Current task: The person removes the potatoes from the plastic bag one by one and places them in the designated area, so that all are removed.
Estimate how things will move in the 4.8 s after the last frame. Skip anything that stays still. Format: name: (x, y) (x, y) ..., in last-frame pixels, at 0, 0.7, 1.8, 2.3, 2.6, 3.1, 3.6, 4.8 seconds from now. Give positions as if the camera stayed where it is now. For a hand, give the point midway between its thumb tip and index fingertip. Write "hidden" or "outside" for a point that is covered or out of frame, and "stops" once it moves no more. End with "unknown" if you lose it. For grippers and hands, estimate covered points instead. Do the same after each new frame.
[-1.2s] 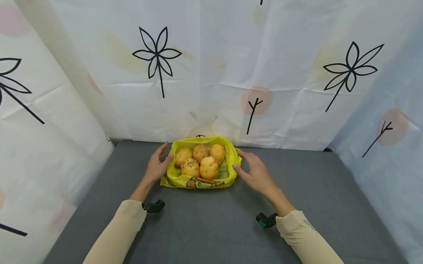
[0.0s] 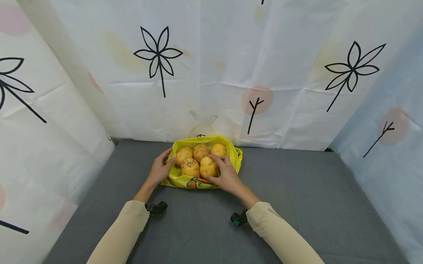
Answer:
yellow potato: (209, 168) (214, 162) (251, 157) stops
right hand: (206, 167) (212, 161) (251, 151) (251, 153) (250, 153) (249, 149) (235, 145) (217, 150)

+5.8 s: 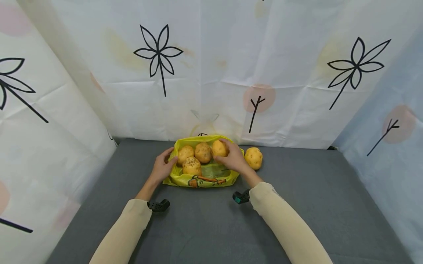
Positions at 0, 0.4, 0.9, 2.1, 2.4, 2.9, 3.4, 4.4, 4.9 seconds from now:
yellow potato: (220, 150) (226, 148) (244, 146) (272, 153) (272, 158) stops
right hand: (216, 148) (222, 147) (240, 145) (270, 150) (271, 155) (268, 154) (267, 154) (264, 147) (251, 144)

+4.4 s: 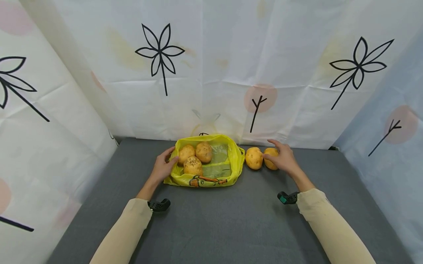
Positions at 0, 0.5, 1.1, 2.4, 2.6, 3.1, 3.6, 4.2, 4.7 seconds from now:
speckled yellow potato: (192, 166) (192, 166) (192, 166) (192, 166) (192, 166) (193, 166) (194, 166) (197, 164) (204, 158)
right hand: (265, 147) (252, 144) (232, 149) (197, 163) (195, 163) (191, 164) (190, 165) (192, 162) (199, 156)

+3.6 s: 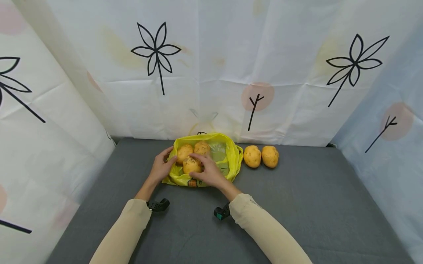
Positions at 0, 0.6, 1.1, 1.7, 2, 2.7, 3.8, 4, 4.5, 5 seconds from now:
speckled yellow potato: (192, 166) (195, 163) (202, 157) (213, 153) (221, 151) (234, 148) (267, 146) (273, 146) (287, 150) (289, 155)
right hand: (188, 164) (190, 161) (197, 155) (210, 150) (218, 148) (232, 145) (265, 141) (273, 141) (286, 142) (289, 147)

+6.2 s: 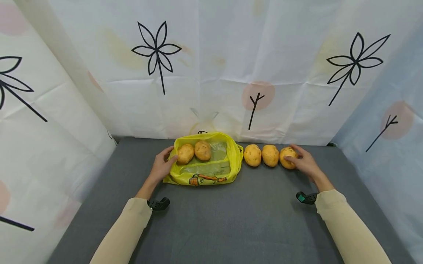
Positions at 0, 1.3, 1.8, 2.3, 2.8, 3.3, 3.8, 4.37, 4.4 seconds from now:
right hand: (288, 150) (287, 150) (288, 150) (287, 151) (283, 145) (272, 142) (259, 142) (243, 146) (242, 146)

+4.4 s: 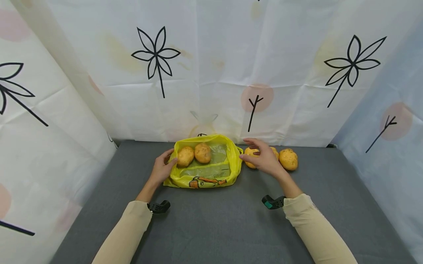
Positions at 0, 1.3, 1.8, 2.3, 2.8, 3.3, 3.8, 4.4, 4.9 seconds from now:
brownish yellow potato: (203, 153) (203, 153) (203, 153) (202, 153) (202, 153) (203, 150) (211, 148) (227, 145) (243, 144)
right hand: (241, 148) (208, 147) (201, 147) (198, 149) (199, 150) (201, 147) (208, 146) (226, 143) (242, 141)

